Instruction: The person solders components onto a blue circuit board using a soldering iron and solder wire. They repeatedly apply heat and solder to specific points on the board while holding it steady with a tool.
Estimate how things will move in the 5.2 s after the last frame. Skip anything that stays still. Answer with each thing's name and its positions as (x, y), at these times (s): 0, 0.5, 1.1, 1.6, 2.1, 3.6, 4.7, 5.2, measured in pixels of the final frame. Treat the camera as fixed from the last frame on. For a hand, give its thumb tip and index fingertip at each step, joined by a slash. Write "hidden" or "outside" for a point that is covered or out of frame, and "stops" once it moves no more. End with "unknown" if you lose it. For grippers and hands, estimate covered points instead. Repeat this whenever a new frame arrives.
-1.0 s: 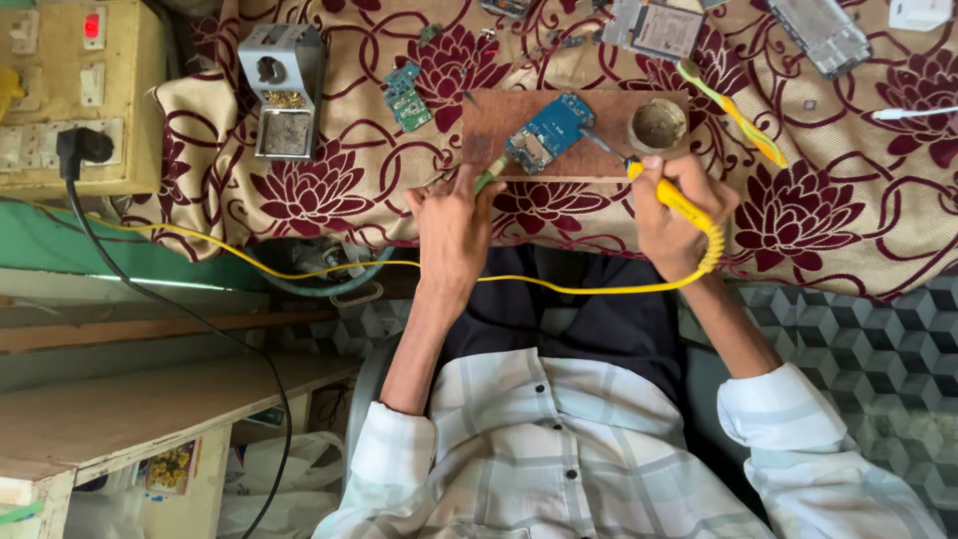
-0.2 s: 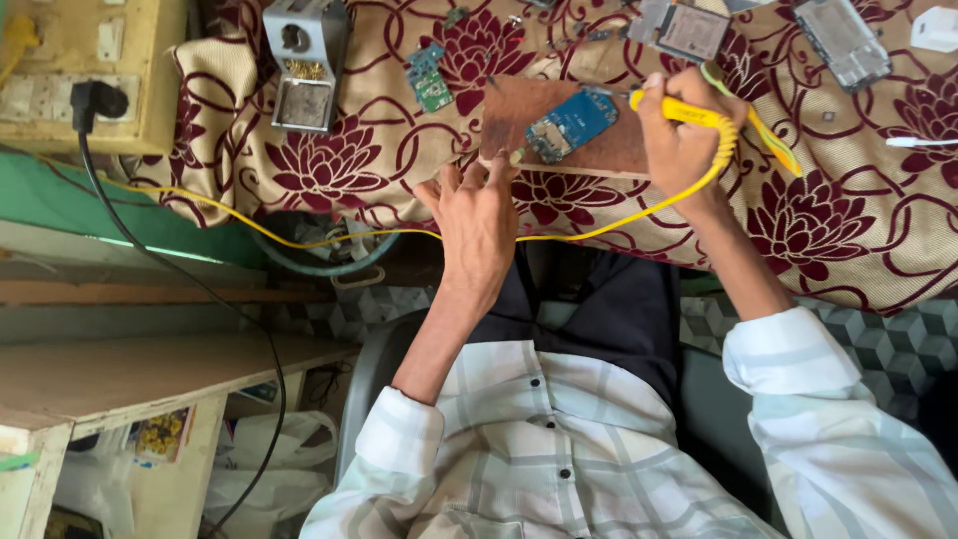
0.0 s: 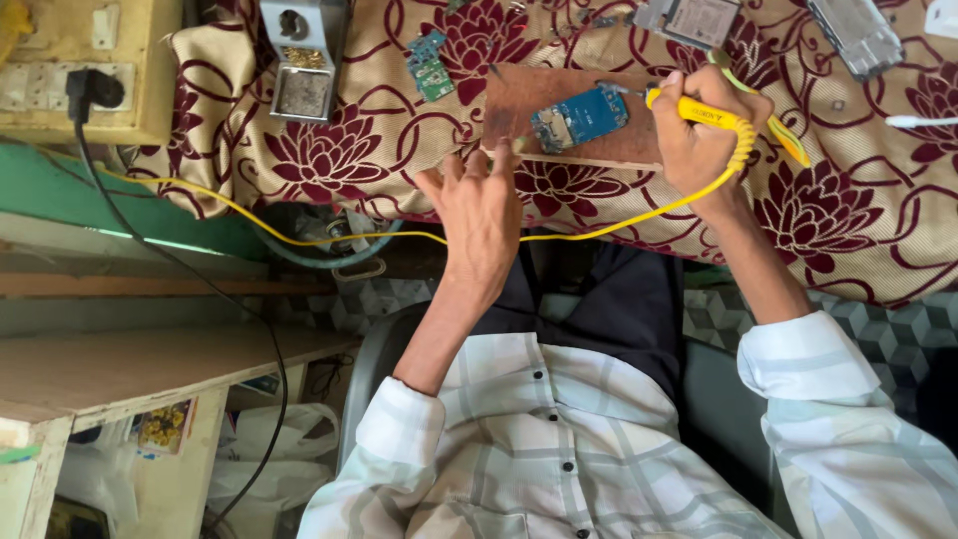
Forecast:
yellow soldering iron: (686, 108) (710, 140) (687, 173) (696, 168) (702, 149) (689, 159) (675, 162) (682, 167)
green screwdriver with white cap: (509, 150) (513, 131) (526, 95) (534, 100) (523, 81) (525, 83) (520, 81) hidden
left hand: (494, 184)/(500, 138) (517, 136)/(521, 134) (523, 94)/(524, 94) (542, 91)/(522, 91) (544, 77)/(517, 72) (540, 74)/(527, 76) (533, 70)/(523, 68) (531, 111)/(528, 102)
right hand: (664, 79)/(680, 114) (703, 131)/(709, 121) (677, 178)/(692, 158) (695, 174)/(699, 158) (720, 136)/(699, 142) (702, 139)/(691, 148) (673, 144)/(671, 154) (685, 141)/(686, 150)

